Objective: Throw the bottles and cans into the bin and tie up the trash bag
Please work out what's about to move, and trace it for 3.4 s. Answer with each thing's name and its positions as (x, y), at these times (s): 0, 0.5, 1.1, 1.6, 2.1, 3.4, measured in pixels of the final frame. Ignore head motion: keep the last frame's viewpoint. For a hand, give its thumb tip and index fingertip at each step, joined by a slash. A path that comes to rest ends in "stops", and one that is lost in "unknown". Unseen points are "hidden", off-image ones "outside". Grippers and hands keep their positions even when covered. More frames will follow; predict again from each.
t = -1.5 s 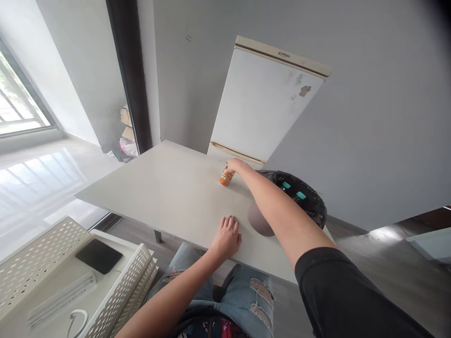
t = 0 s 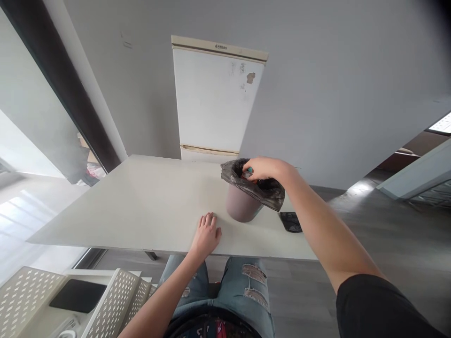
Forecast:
left hand: (217, 228)/(218, 218) (217, 228)/(218, 219) (220, 216)/(219, 201) (224, 177)/(223, 174) (226, 156)/(223, 161) (228, 156)/(229, 160)
right hand: (251, 182)/(243, 176) (276, 170)/(274, 167) (274, 201)/(284, 183) (307, 190)/(305, 184) (294, 173)/(288, 177) (285, 183)/(274, 175)

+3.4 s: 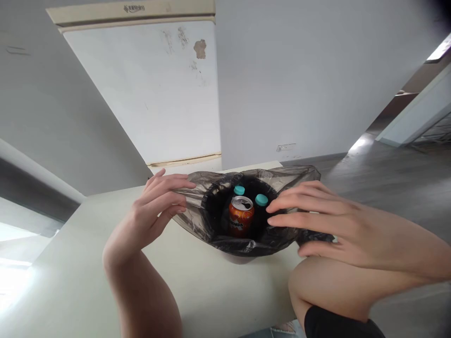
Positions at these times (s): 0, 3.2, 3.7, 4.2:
filled black trash bag: (245, 221) (242, 208) stops
left hand: (181, 206)/(185, 212) (159, 164)/(160, 173) (165, 171)/(169, 171) (232, 187)/(231, 189)
right hand: (297, 236)/(272, 224) (288, 204)/(283, 187) (300, 176)/(300, 173) (252, 170)/(259, 168)

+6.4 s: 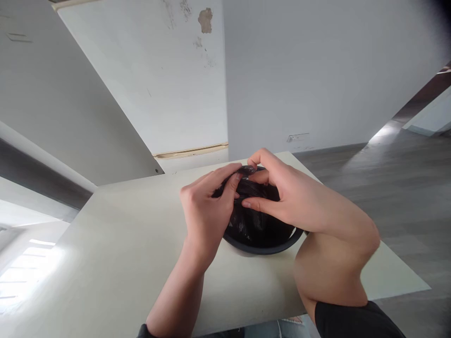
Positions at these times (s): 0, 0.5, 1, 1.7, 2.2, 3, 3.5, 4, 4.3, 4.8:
filled black trash bag: (252, 218) (260, 219) (251, 218) (245, 210) (242, 211) (241, 207) stops
left hand: (238, 176)/(245, 168) (250, 187)/(248, 208) (249, 183)/(244, 207) (227, 174)/(240, 173) (221, 173)/(231, 166) (218, 172)/(221, 166) (214, 170)/(217, 164) (212, 169)/(213, 164) stops
right hand: (243, 199)/(250, 179) (253, 190)/(265, 185) (251, 204)/(257, 197) (258, 196)/(267, 207) (266, 219)/(280, 231) (265, 204)/(255, 209) (263, 205)/(280, 217) (267, 218)/(289, 226) (267, 219)/(290, 228) (269, 219)/(292, 232)

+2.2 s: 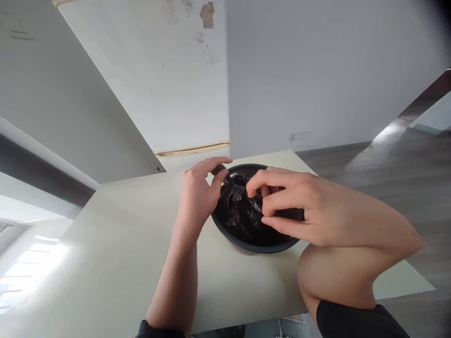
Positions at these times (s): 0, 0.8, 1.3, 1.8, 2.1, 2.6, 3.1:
filled black trash bag: (244, 208) (244, 205) (243, 202) (245, 203) (244, 203) (246, 204) (256, 210)
left hand: (223, 170)/(233, 163) (220, 169)/(223, 163) (216, 167)/(218, 161) (214, 167)/(215, 161) (214, 167)/(215, 161) (213, 166)/(214, 161) (254, 184)/(243, 171)
right hand: (269, 217)/(284, 230) (268, 202)/(258, 207) (266, 203)/(283, 215) (269, 216)/(292, 225) (270, 217)/(293, 226) (272, 217)/(295, 230) (247, 176)/(255, 189)

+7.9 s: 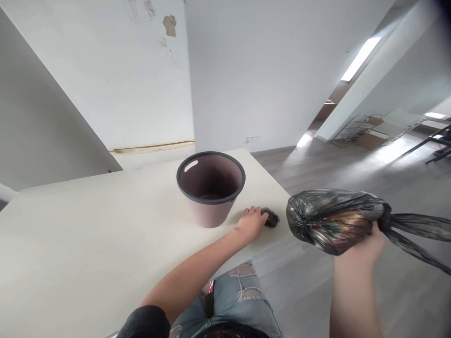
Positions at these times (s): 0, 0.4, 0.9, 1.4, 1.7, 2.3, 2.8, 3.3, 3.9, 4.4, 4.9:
filled black trash bag: (338, 221) (303, 214) (274, 209) (273, 209) (275, 210) (268, 210) stops
empty black trash bag: (270, 218) (245, 236) (221, 240) (220, 240) (220, 240) (220, 240) (219, 243) (228, 239) (226, 254) (219, 278) (205, 275)
left hand: (260, 222)/(263, 221) (234, 237)/(238, 238) (211, 242)/(215, 242) (209, 240)/(214, 238) (209, 240)/(214, 238) (209, 240)/(214, 238) (207, 241)/(209, 241) (186, 246)/(196, 239) (168, 253)/(167, 248) (177, 269)/(180, 268) unknown

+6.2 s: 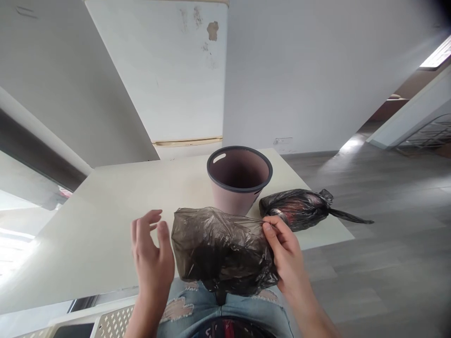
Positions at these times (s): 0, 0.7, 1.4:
empty black trash bag: (224, 252) (217, 243) (228, 255)
left hand: (170, 225)/(167, 213) (133, 231)/(124, 227) (151, 224)/(157, 229)
right hand: (263, 224)/(260, 225) (299, 223)/(294, 226) (285, 245)/(291, 231)

